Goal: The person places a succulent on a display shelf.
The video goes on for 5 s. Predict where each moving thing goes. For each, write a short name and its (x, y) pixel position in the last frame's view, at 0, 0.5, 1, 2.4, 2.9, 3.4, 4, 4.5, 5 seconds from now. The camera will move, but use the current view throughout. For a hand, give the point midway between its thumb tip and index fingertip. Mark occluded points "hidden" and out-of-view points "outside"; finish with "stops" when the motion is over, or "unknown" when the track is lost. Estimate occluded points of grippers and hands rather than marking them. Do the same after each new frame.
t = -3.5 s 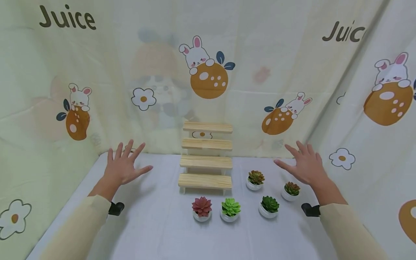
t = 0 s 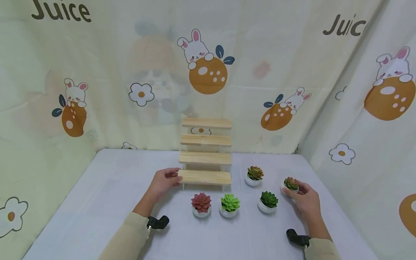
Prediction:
small red-tipped green succulent in white pot: (290, 186) (290, 186) (288, 182) (257, 158) (243, 152) (230, 147) (215, 139) (206, 131) (202, 123)
right hand: (293, 183) (293, 182) (291, 179) (261, 157) (247, 150) (235, 145) (221, 138) (212, 130) (209, 123)

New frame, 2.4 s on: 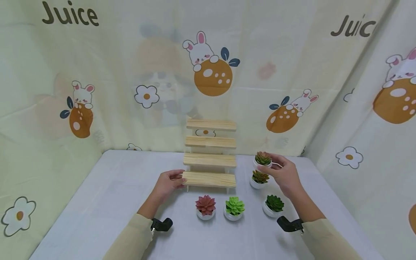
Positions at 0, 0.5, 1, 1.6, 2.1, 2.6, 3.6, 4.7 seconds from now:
small red-tipped green succulent in white pot: (263, 160) (248, 154) (235, 149) (220, 141) (211, 133) (206, 125) (203, 117) (202, 118)
right hand: (267, 159) (252, 153) (240, 148) (226, 140) (217, 132) (213, 125) (210, 117) (209, 119)

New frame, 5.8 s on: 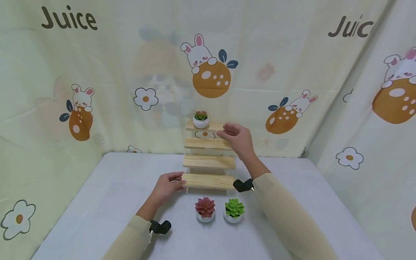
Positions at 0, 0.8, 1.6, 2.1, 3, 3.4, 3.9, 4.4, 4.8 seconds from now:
dark green succulent in white pot: (274, 206) (274, 206) (274, 206) (274, 206) (273, 208) (273, 207) (272, 207) (265, 202) (260, 198)
right hand: (227, 128) (250, 149) (265, 177) (274, 192) (276, 200) (276, 203) (275, 202) (268, 198) (263, 194)

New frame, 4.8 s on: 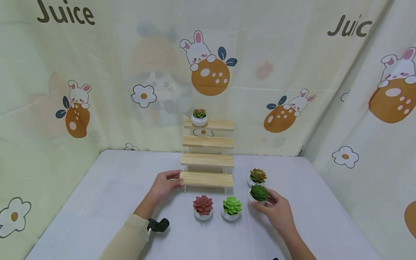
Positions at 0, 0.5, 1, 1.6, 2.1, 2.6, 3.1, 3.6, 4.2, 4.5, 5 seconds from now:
dark green succulent in white pot: (258, 196) (251, 188) (245, 181) (240, 171) (235, 160) (231, 149) (228, 139) (225, 127) (223, 118) stops
right hand: (261, 192) (255, 186) (251, 179) (245, 169) (240, 158) (237, 148) (233, 139) (230, 127) (228, 119) stops

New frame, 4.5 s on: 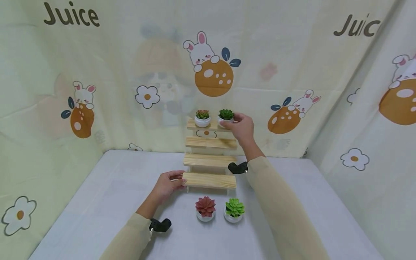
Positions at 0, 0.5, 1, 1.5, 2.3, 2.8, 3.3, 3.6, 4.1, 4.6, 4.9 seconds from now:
right hand: (232, 118) (231, 118) (231, 119) (230, 121) (238, 124) (246, 133) (253, 145) (258, 154) (265, 168) (267, 176) (266, 176)

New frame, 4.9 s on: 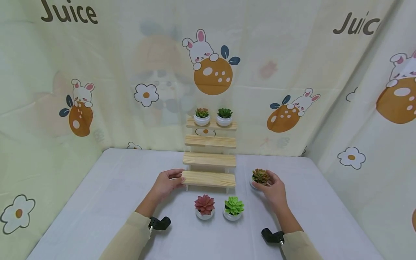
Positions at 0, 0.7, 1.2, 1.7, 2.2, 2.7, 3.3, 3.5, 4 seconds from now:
yellow-brown succulent in white pot: (259, 178) (260, 178) (259, 180) (258, 180) (254, 177) (249, 171) (236, 163) (232, 160) (220, 151)
right hand: (265, 174) (263, 176) (262, 178) (261, 178) (257, 176) (253, 170) (241, 163) (237, 160) (226, 152)

